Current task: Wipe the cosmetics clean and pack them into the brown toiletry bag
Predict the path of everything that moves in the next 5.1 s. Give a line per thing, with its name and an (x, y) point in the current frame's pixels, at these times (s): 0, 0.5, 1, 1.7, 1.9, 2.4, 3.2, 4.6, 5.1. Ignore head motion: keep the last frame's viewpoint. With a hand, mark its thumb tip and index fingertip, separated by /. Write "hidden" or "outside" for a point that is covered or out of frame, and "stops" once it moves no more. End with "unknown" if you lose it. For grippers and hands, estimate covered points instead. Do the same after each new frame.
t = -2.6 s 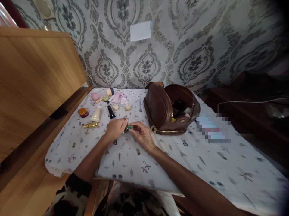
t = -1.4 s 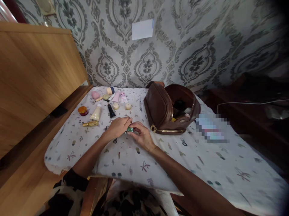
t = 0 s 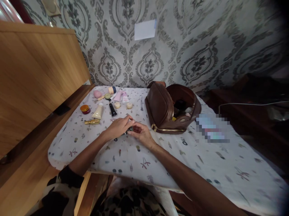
dark green bottle with green cap: (127, 130) (117, 133) (120, 134) (122, 128) (130, 119) (128, 123) (138, 113) (136, 121) (134, 137)
white wipe: hidden (102, 139) (109, 140) (116, 134) (125, 129) (128, 127) (132, 123) (128, 130) (125, 130)
left hand: (133, 120)/(132, 123) (114, 124)/(110, 132) (118, 129)/(116, 135) (126, 115)/(125, 117) (129, 110)/(129, 114) unknown
right hand: (127, 133)/(128, 127) (128, 132)/(127, 127) (128, 131)/(128, 125) (127, 129)/(125, 123) (128, 129)/(127, 126) (136, 122)/(130, 126) (142, 117)/(138, 121) (140, 118)/(141, 119) (131, 128)/(129, 129)

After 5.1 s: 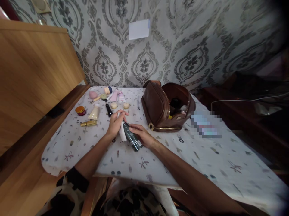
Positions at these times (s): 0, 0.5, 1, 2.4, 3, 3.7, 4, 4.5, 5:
dark green bottle with green cap: (132, 137) (127, 132) (176, 110) (162, 96) (166, 99) (167, 96) stops
white wipe: (122, 130) (122, 129) (140, 124) (155, 112) (156, 115) (151, 119) (154, 120) (132, 127) (116, 121)
left hand: (126, 112)/(129, 115) (126, 111)/(134, 115) (148, 110)/(147, 114) (159, 104)/(161, 101) (160, 105)/(162, 100) (156, 107)/(160, 99) (158, 110)/(162, 100) (134, 128)/(134, 125) (114, 119)/(117, 119)
right hand: (128, 128)/(126, 130) (131, 129)/(129, 121) (184, 110)/(187, 99) (163, 100)/(162, 91) (174, 94)/(171, 89) (183, 118)/(173, 110) (183, 115)/(172, 108) (179, 116)/(173, 105) (168, 123)/(161, 119)

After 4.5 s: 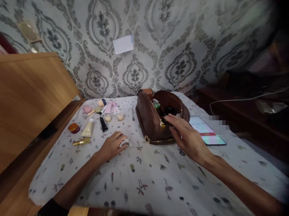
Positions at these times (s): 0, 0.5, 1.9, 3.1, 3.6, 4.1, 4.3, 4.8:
white wipe: (125, 143) (109, 137) (124, 141) (117, 155) (125, 159) (118, 150) (120, 151) (124, 151)
slim gold cosmetic bottle: (82, 142) (82, 142) hidden (125, 142) hidden hidden hidden (133, 135)
left hand: (127, 144)/(127, 140) (106, 135)/(109, 134) (127, 135)/(125, 130) (122, 137)/(127, 137) (127, 138)/(132, 141) (119, 130)/(120, 137) (120, 130)/(123, 135) (131, 144)/(133, 131)
right hand: (171, 128)/(162, 118) (157, 139)/(149, 137) (128, 146)/(127, 144) (132, 140)/(130, 143) (129, 142)/(127, 144) (120, 160)/(118, 151) (118, 158)/(121, 149) (127, 144)/(133, 133)

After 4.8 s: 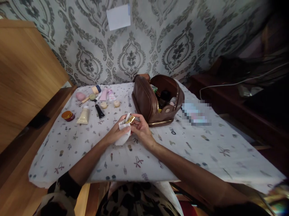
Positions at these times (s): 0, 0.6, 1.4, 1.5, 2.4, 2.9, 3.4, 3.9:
white wipe: (123, 133) (118, 127) (118, 125) (119, 127) (142, 113) (147, 112) (148, 107) (147, 107)
slim gold cosmetic bottle: (131, 119) (126, 124) (126, 125) (127, 126) (183, 87) (183, 87) (158, 97) (153, 96)
left hand: (130, 126)/(131, 115) (118, 113)/(117, 122) (113, 112)/(117, 120) (119, 115)/(121, 120) (143, 105)/(149, 99) (144, 105)/(156, 96) (148, 105)/(156, 97) (148, 106)/(155, 96)
right hand: (127, 127)/(132, 117) (127, 125)/(129, 124) (128, 123)/(125, 131) (129, 123)/(126, 130) (197, 93)/(196, 94) (188, 88)/(185, 86) (161, 97)/(157, 99) (156, 97)/(151, 99)

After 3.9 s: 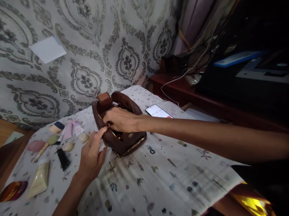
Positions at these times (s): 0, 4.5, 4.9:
slim gold cosmetic bottle: (109, 125) (106, 100) (109, 107)
left hand: (104, 143)/(107, 129) (100, 145)/(103, 128) (100, 147)/(104, 129)
right hand: (113, 125)/(109, 128) (108, 97)/(106, 98) (108, 101)/(107, 103)

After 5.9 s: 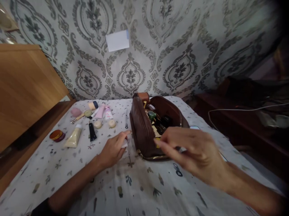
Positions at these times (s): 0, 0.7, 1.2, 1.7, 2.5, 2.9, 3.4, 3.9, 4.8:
white wipe: (126, 143) (99, 122) (100, 118) (97, 117) (100, 117) (111, 159) (122, 184) (113, 168) (101, 146)
pale pink cosmetic tube: (99, 112) (99, 112) (99, 112) (99, 112) (101, 108) (110, 145) (109, 166) (108, 201) (104, 183)
left hand: (121, 146)/(131, 133) (98, 114)/(98, 112) (103, 112)/(99, 112) (97, 109)/(94, 108) (99, 109)/(96, 107) (103, 160)/(105, 155) (124, 170)/(125, 162) unknown
right hand: (156, 139)/(170, 155) (109, 163)/(109, 167) (113, 164)/(113, 166) (111, 163)/(113, 164) (112, 162)/(114, 162) (116, 142)/(109, 144) unknown

